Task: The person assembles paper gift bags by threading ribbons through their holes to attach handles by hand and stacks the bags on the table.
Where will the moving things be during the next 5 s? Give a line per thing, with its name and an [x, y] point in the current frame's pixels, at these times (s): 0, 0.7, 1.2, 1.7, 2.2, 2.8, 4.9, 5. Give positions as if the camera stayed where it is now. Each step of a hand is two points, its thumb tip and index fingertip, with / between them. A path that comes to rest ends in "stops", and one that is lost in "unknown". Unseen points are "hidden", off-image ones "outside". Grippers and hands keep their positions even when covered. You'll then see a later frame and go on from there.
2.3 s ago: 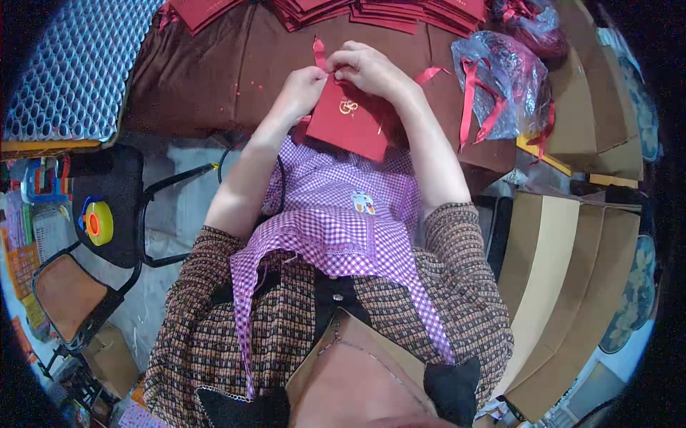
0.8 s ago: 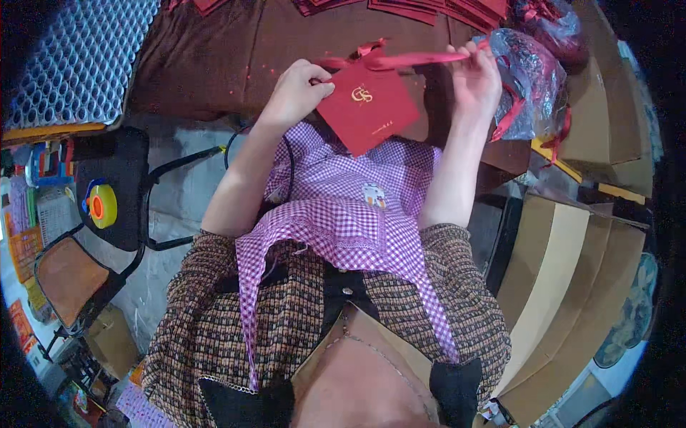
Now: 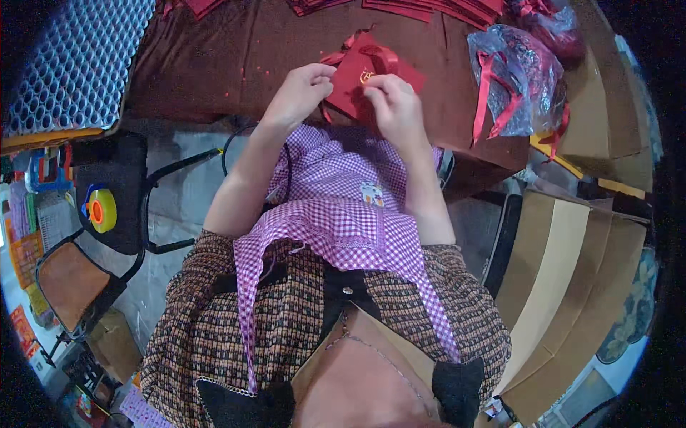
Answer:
red paper gift bag with gold logo: [373, 83] [378, 74] [377, 71] [378, 70] [378, 70] [371, 109] [378, 86] [380, 83]
red satin ribbon handle: [382, 57] [384, 59] [385, 58] [386, 57] [388, 61] [363, 100] [374, 74] [375, 72]
left hand: [331, 86]/[336, 72] [336, 91]/[338, 76] [336, 88]/[336, 73] [338, 88]/[338, 73] [339, 91]/[339, 75] [340, 88]/[346, 77] [340, 97]/[346, 89] [341, 98]/[348, 89]
right hand: [370, 88]/[371, 84] [352, 90]/[362, 93] [355, 90]/[363, 92] [354, 90]/[364, 96] [354, 90]/[362, 94] [378, 81]/[363, 60] [358, 106]/[365, 105] [358, 106]/[365, 106]

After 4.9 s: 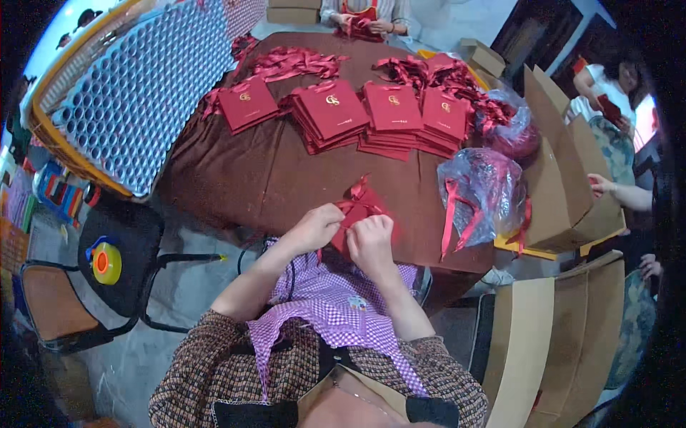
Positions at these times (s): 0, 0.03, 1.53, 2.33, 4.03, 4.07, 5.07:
red paper gift bag with gold logo: [367, 216] [368, 214] [366, 236] [340, 228] [234, 115] [224, 113] [376, 81]
red satin ribbon handle: [364, 207] [365, 206] [367, 212] [353, 198] [233, 93] [223, 92] hidden
small stack of red gift bags: [248, 105] [248, 105] [248, 105] [248, 105] [236, 118] [226, 115] [374, 84]
left hand: [338, 225]/[342, 218] [338, 225]/[344, 218] [303, 194]/[303, 187] [316, 209]/[325, 204] [216, 102]/[220, 103] [210, 102]/[216, 103] [255, 116]/[254, 113]
right hand: [350, 232]/[356, 232] [351, 232]/[356, 232] [371, 213]/[371, 208] [388, 183]/[388, 193] [237, 96]/[244, 96] [233, 94]/[239, 93] [379, 77]/[387, 82]

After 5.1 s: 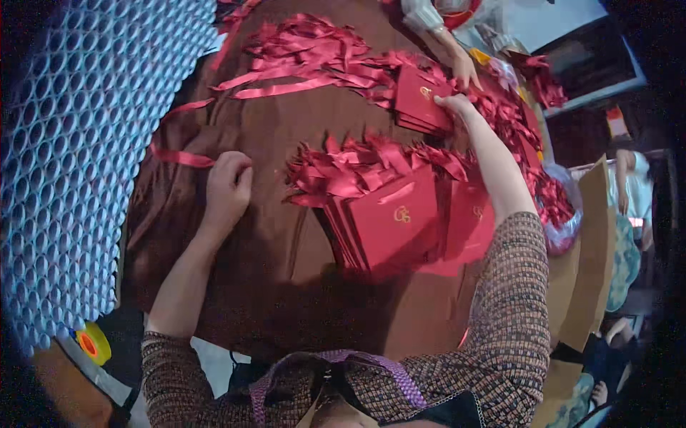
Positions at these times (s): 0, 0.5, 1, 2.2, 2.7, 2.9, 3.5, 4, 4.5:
left hand: [247, 169]/[246, 164] [220, 180]/[224, 163] unknown
right hand: [432, 96]/[438, 103] [501, 59]/[490, 47] unknown

